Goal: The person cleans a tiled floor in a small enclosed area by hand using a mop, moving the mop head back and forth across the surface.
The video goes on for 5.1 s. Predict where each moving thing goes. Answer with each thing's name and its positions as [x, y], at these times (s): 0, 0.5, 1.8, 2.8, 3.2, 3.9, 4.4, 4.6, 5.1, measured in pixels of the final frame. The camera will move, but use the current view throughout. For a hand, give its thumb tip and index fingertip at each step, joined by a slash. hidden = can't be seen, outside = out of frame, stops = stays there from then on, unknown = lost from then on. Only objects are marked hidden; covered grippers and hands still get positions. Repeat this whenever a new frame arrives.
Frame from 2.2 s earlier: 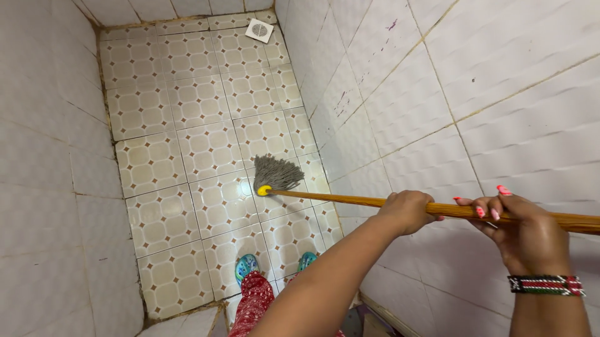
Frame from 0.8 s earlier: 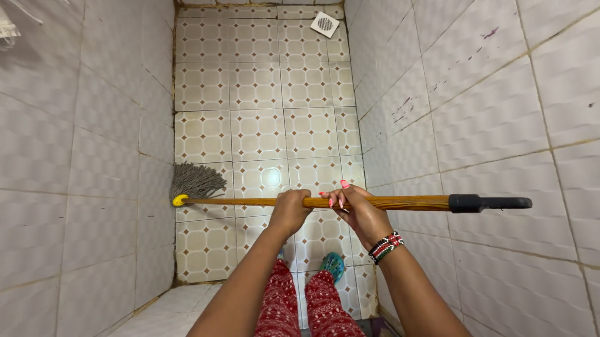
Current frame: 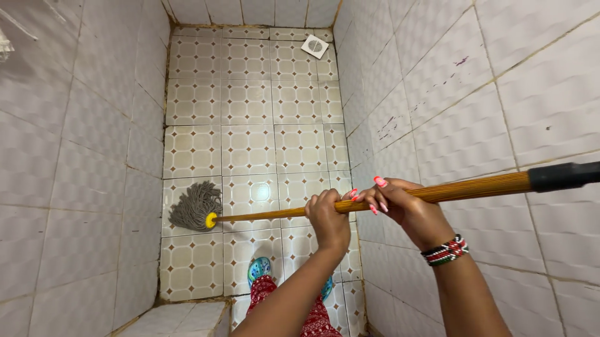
string mop with wooden handle: [294, 213] [347, 202] [449, 219] [408, 226] [358, 213] [252, 209] [252, 219] [264, 215] [314, 203]
left hand: [350, 193]/[339, 208] [413, 187]/[397, 202] [532, 249]/[511, 247] [491, 257]/[470, 252] [424, 230]/[413, 229] [298, 210]/[295, 210] [300, 204]/[294, 215] [310, 191]/[307, 205] [374, 183]/[364, 200]
right hand: [381, 178]/[387, 204] [463, 174]/[450, 202] outside/[598, 251] [567, 231]/[561, 249] [485, 207]/[479, 225] [328, 187]/[328, 206] [327, 190]/[330, 210] [337, 180]/[333, 200] [410, 172]/[407, 201]

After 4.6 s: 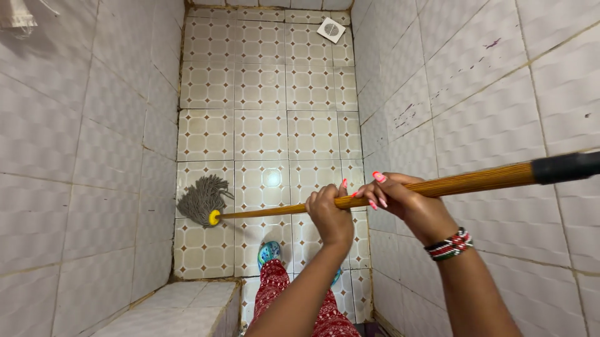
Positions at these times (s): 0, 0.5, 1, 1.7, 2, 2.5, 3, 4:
string mop with wooden handle: [295, 210] [353, 201] [424, 197] [479, 212] [484, 218] [459, 223] [428, 218] [371, 211]
left hand: [343, 185]/[339, 200] [418, 181]/[406, 199] [507, 192]/[481, 206] [564, 239]/[547, 235] [592, 253]/[555, 245] [556, 256]/[530, 252] [506, 243]/[493, 240] [435, 200]/[423, 213]
right hand: [381, 177]/[375, 198] [475, 175]/[468, 207] [589, 179]/[576, 215] outside outside outside outside [497, 191]/[501, 226]

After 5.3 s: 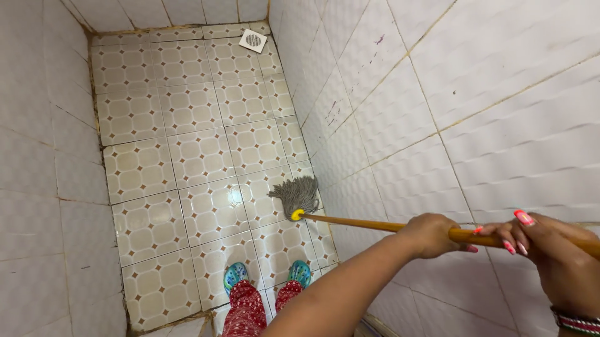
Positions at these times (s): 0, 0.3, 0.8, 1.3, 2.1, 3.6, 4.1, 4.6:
string mop with wooden handle: [387, 227] [372, 226] [318, 225] [356, 216] [410, 252] [324, 201] [249, 206] [204, 229]
left hand: [479, 254]/[455, 247] [454, 250]/[435, 242] [386, 234]/[374, 232] [430, 213]/[411, 224] [474, 295]/[469, 288] [367, 225]/[366, 222] [297, 215]/[296, 214] [258, 218]/[252, 227]
right hand: [524, 212]/[525, 246] [512, 215]/[509, 245] [426, 196]/[426, 221] [481, 192]/[483, 228] [550, 303]/[538, 334] [405, 225]/[400, 239] [330, 203]/[326, 219] [275, 206]/[278, 225]

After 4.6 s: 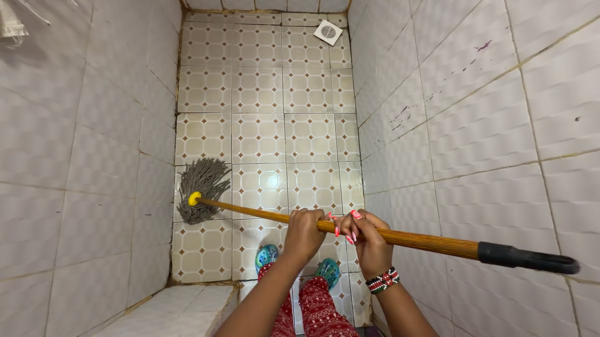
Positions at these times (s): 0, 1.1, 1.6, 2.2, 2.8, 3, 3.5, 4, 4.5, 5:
string mop with wooden handle: [278, 217] [436, 195] [457, 200] [412, 207] [299, 199] [270, 205] [295, 206] [351, 203] [432, 203] [463, 205]
left hand: [328, 219]/[321, 227] [515, 195]/[492, 209] [561, 224]/[545, 221] [490, 232]/[477, 228] [349, 211]/[345, 209] [318, 212]/[313, 210] [359, 190]/[343, 205] [420, 194]/[403, 206] [519, 204]/[491, 218] [540, 231]/[516, 234]
right hand: [360, 213]/[360, 233] [588, 183]/[586, 214] outside [577, 198]/[581, 214] [392, 191]/[390, 205] [352, 189]/[351, 204] [384, 172]/[392, 196] [470, 176]/[473, 206] [583, 198]/[587, 236] outside

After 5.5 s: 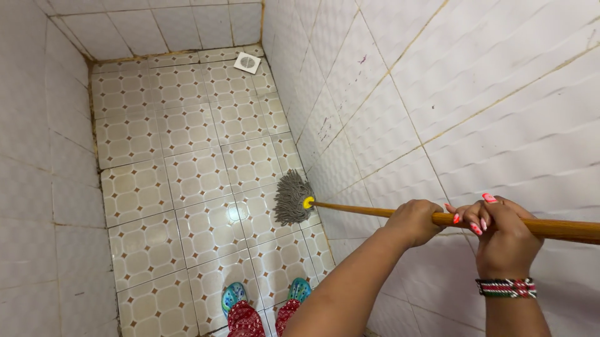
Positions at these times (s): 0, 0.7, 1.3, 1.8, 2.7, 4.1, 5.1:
string mop with wooden handle: [381, 213] [292, 221] [220, 230] [199, 260] [329, 253] [282, 268] [225, 313]
left hand: [451, 224]/[441, 225] [351, 234]/[348, 233] [277, 232]/[273, 233] [259, 256]/[248, 263] [389, 238]/[373, 250] [344, 273]/[338, 267] [279, 288]/[272, 290]
right hand: [489, 198]/[489, 223] [388, 210]/[388, 232] [301, 215]/[300, 233] [273, 249]/[273, 270] [431, 244]/[436, 274] [384, 247]/[386, 265] [295, 267]/[301, 288]

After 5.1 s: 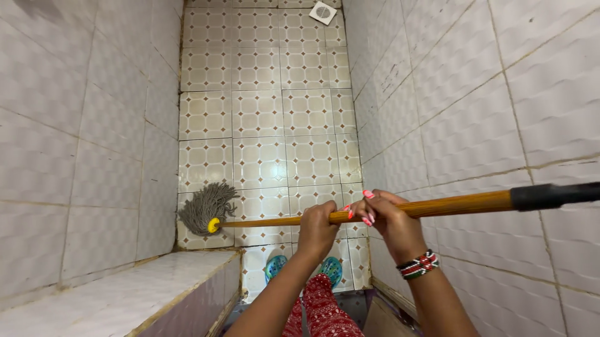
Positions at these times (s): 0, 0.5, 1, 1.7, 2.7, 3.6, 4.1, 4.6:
string mop with wooden handle: [291, 221] [337, 214] [393, 200] [472, 215] [351, 211] [289, 189] [279, 192] [288, 198]
left hand: [338, 219]/[333, 218] [393, 207]/[383, 211] [463, 207]/[455, 203] [569, 248]/[561, 241] [439, 242]/[423, 233] [341, 200]/[335, 197] [328, 195]/[319, 196] [336, 191]/[324, 200]
right hand: [372, 195]/[374, 214] [441, 189]/[445, 214] [541, 169]/[544, 201] outside [505, 207]/[504, 225] [387, 180]/[386, 193] [361, 170]/[363, 188] [375, 178]/[376, 198]

